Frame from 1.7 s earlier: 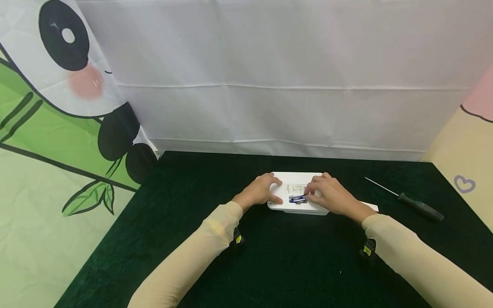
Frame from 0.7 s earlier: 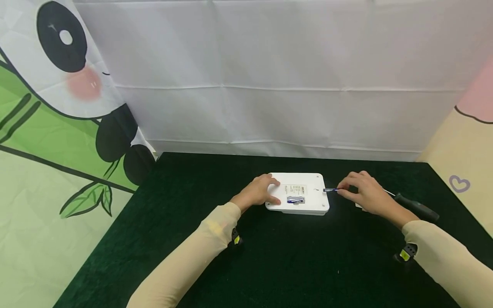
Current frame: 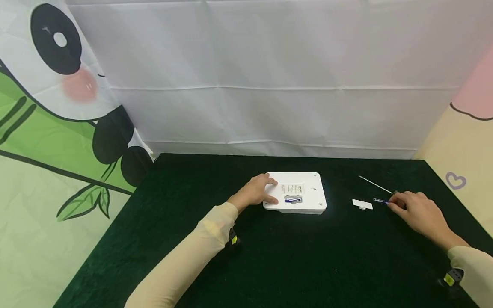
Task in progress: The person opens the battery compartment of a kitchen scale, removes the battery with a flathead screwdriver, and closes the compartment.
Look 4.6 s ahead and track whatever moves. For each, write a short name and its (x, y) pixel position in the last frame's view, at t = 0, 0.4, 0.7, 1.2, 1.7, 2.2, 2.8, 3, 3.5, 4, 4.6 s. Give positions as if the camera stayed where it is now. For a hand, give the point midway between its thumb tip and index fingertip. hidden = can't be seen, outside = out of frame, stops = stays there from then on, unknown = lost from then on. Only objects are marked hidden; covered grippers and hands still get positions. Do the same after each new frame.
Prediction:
blue battery: (293, 200) (293, 200) (293, 200) (293, 200) (292, 201) (292, 200) (292, 200) (292, 199) (295, 194) (358, 194) (380, 207)
right hand: (381, 205) (382, 208) (372, 202) (316, 191) (290, 199) (289, 199) (290, 199) (290, 199) (294, 196) (356, 198) (378, 210)

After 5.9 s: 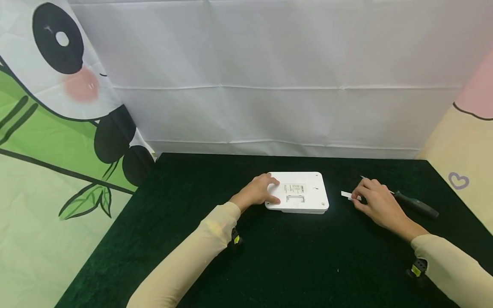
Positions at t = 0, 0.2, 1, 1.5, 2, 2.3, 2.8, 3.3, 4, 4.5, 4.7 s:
white battery cover: (349, 195) (331, 188) (292, 198) (293, 198) (294, 199) (295, 200) (295, 199) (295, 200) (296, 193) hidden hidden
left hand: (272, 191) (272, 192) (272, 191) (272, 191) (272, 191) (272, 191) (259, 184) (259, 188) (259, 189) (259, 186) (259, 183)
right hand: (344, 200) (328, 194) (290, 202) (290, 203) (288, 190) (290, 187) (320, 186) (319, 193) (322, 192) (324, 189) (324, 185)

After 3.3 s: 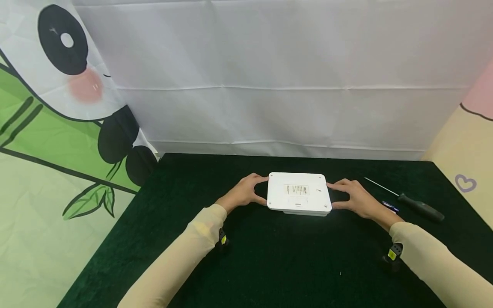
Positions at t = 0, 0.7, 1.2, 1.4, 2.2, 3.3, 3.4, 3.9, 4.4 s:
white kitchen scale: (299, 193) (301, 194) (304, 190) (303, 186) (302, 179) (301, 176) (301, 176) (300, 181) (300, 191)
left hand: (261, 189) (261, 190) (261, 187) (261, 184) (263, 174) (267, 176) (267, 178) (266, 185) (266, 195)
right hand: (322, 194) (325, 194) (328, 191) (327, 186) (324, 183) (320, 188) (321, 189) (320, 193) (320, 200)

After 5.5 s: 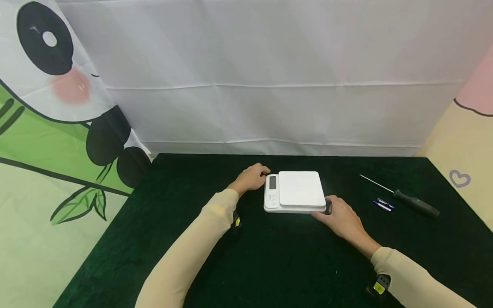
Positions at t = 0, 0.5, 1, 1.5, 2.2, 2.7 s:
left hand: (261, 175) (262, 175) (257, 181) (255, 189) (256, 193) (259, 194)

